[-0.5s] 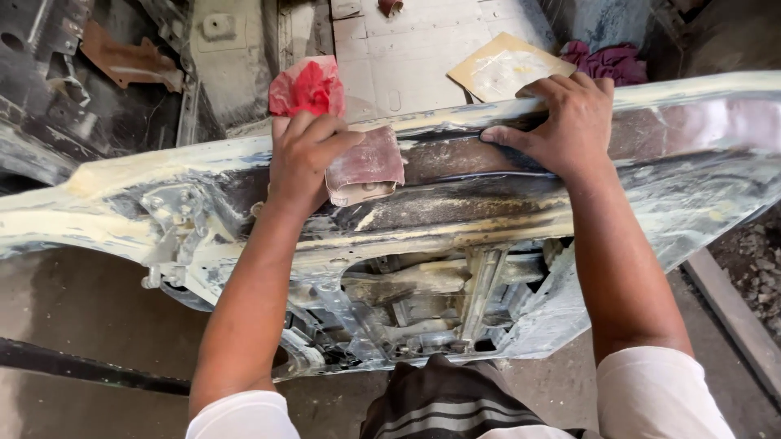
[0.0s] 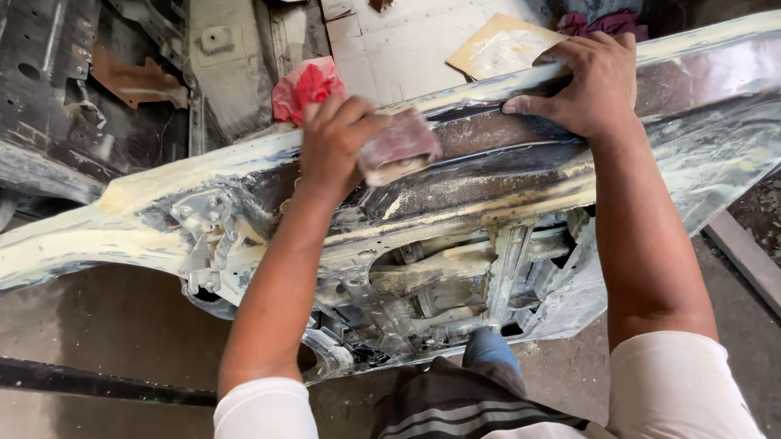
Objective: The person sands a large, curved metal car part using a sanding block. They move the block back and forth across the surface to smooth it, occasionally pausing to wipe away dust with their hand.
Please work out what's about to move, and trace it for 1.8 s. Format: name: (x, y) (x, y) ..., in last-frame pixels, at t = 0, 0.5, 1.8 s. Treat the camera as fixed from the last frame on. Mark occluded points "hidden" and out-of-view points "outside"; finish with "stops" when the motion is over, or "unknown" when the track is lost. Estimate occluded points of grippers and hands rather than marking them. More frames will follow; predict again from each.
reddish sandpaper sanding block: (398, 146) (407, 138) (381, 140)

